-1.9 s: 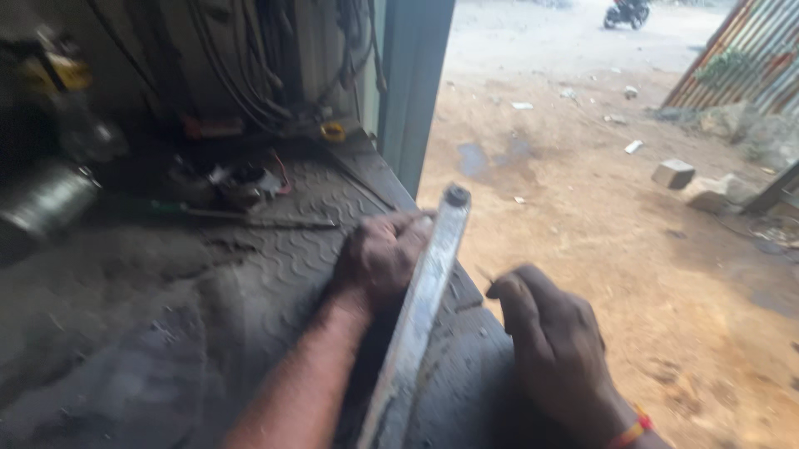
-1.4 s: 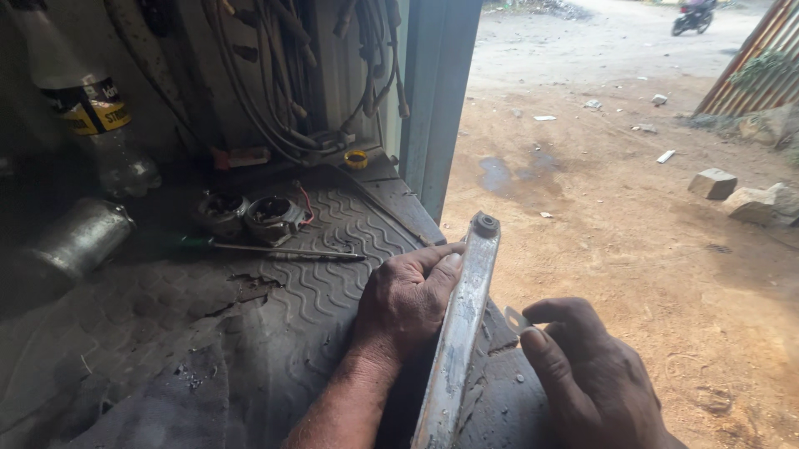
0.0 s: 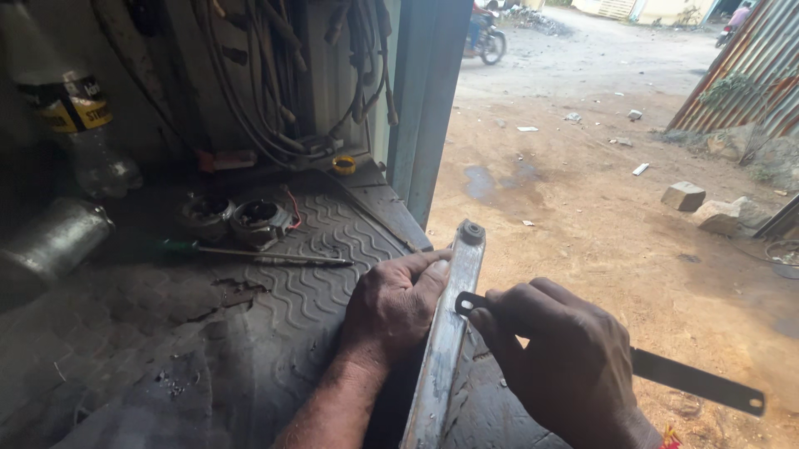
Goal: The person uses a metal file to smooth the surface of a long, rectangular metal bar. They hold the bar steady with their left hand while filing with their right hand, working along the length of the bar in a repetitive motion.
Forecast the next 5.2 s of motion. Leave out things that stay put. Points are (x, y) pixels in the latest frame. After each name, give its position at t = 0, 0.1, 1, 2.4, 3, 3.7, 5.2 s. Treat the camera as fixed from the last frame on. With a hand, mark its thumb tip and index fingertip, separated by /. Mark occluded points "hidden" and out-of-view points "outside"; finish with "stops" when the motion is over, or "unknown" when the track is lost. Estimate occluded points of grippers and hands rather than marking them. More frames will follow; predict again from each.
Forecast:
thin flat hacksaw blade: (643, 364) (638, 359) (634, 373) (651, 378) (625, 371) outside (627, 218)
long rectangular metal bar: (443, 339) (442, 341) (434, 351) (432, 360) (424, 362) (436, 355) (436, 354)
right hand: (472, 311)/(491, 313) (472, 313)/(489, 317) (475, 319)/(497, 328) (475, 332)/(497, 337) (474, 331)/(495, 339) outside/(464, 409) (540, 394)/(533, 368)

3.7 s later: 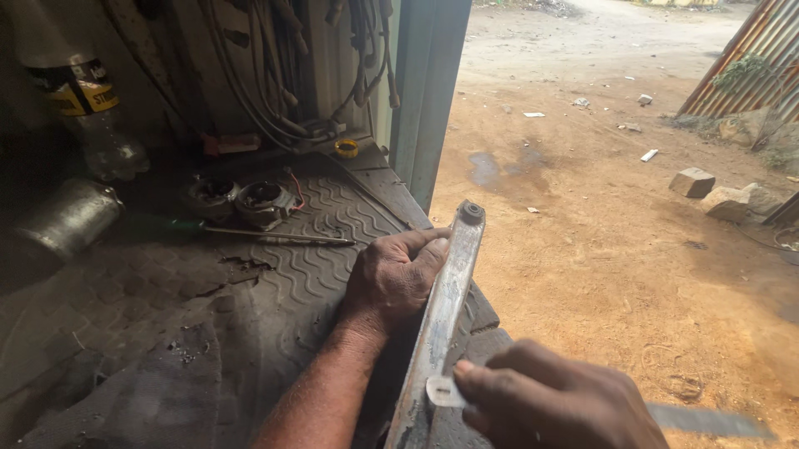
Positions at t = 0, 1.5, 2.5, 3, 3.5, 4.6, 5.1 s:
thin flat hacksaw blade: (659, 415) (625, 197) (589, 330) (591, 376) (504, 283) (616, 361) (620, 374)
right hand: (476, 414)/(463, 372) (535, 364)/(529, 341) (613, 384)/(615, 367) (613, 371)/(602, 359) (517, 303)/(495, 279) (464, 278)/(473, 281) (465, 279)/(473, 290)

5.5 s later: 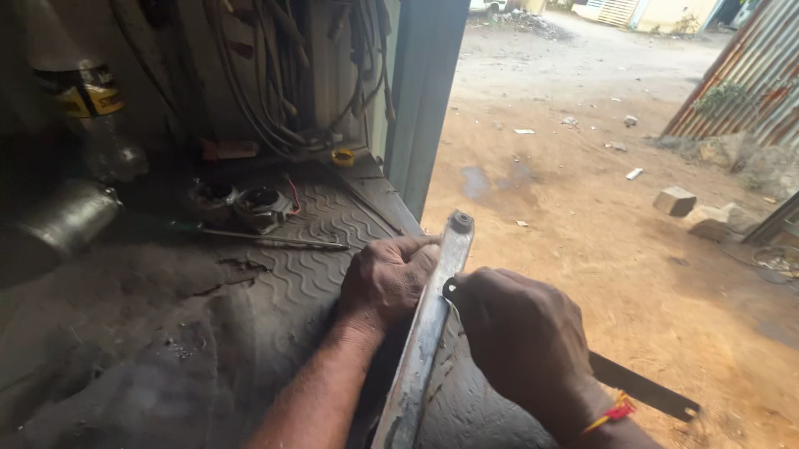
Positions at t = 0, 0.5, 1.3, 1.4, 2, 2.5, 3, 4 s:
thin flat hacksaw blade: (601, 368) (598, 351) (588, 358) (598, 378) (595, 374) (590, 364) (592, 363) (596, 376)
long rectangular metal bar: (426, 332) (420, 340) (411, 341) (420, 348) (418, 347) (408, 350) stops
left hand: (441, 246)/(438, 240) (438, 247)/(442, 248) (435, 249)/(442, 248) (440, 251)/(440, 251) (437, 248)/(437, 251) (435, 249)/(439, 251) (438, 246)/(451, 255) (435, 249)/(432, 247)
right hand: (455, 289)/(460, 299) (464, 267)/(469, 279) (451, 283)/(454, 293) (455, 292)/(471, 306) (457, 289)/(469, 305) (458, 280)/(463, 291) (455, 288)/(460, 298) (451, 296)/(462, 311)

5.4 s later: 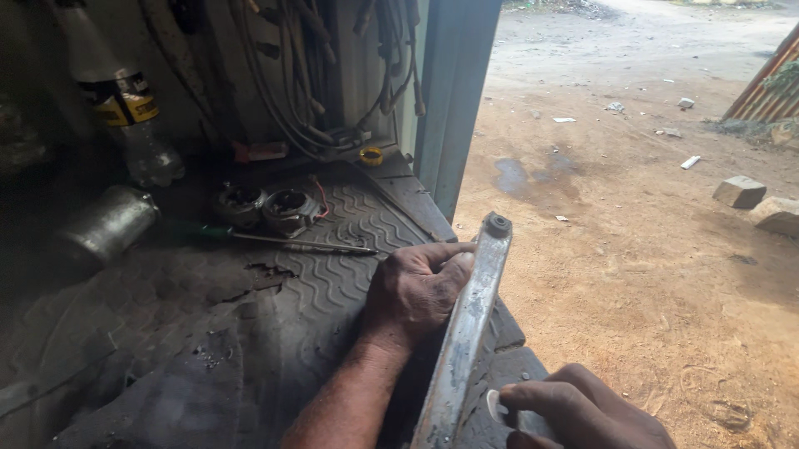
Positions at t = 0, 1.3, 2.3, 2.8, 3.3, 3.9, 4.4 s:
thin flat hacksaw blade: (497, 405) (718, 407) (748, 422) (728, 420) (710, 369) (701, 373) (709, 421)
long rectangular metal bar: (464, 333) (472, 345) (475, 349) (476, 344) (471, 344) stops
right hand: (510, 431)/(506, 389) (513, 349)/(514, 353) (506, 387)/(505, 391) (501, 377)/(502, 366) (497, 341)/(501, 340) (498, 354)/(505, 351) (513, 426)/(495, 383)

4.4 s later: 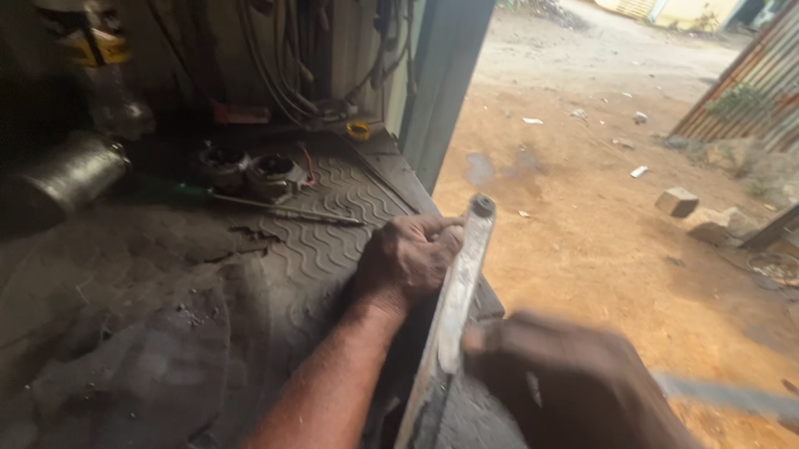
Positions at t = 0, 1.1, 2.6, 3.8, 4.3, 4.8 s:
thin flat hacksaw blade: (668, 384) (668, 415) (661, 380) (659, 388) (651, 381) (653, 396)
right hand: (495, 393)/(481, 353) (494, 391)/(479, 361) (503, 353)/(478, 355) (490, 355)/(489, 366) (501, 351)/(462, 322) (467, 360)/(471, 363)

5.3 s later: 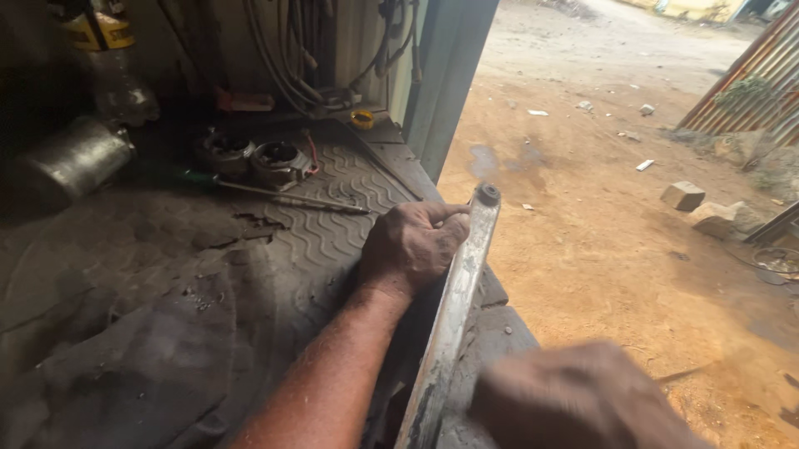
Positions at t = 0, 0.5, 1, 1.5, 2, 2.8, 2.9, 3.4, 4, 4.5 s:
thin flat hacksaw blade: (665, 378) (701, 413) (676, 376) (683, 369) (673, 357) (663, 338) (657, 326) (662, 323) (475, 286) (627, 381)
right hand: (516, 379)/(509, 372) (513, 363)/(523, 360) (501, 350)/(494, 350) (497, 337)/(488, 335) (507, 337)/(496, 333) (510, 308)/(497, 295) (509, 282)/(501, 289) (516, 297)/(508, 295) (515, 297)/(508, 290) (498, 292)/(497, 293)

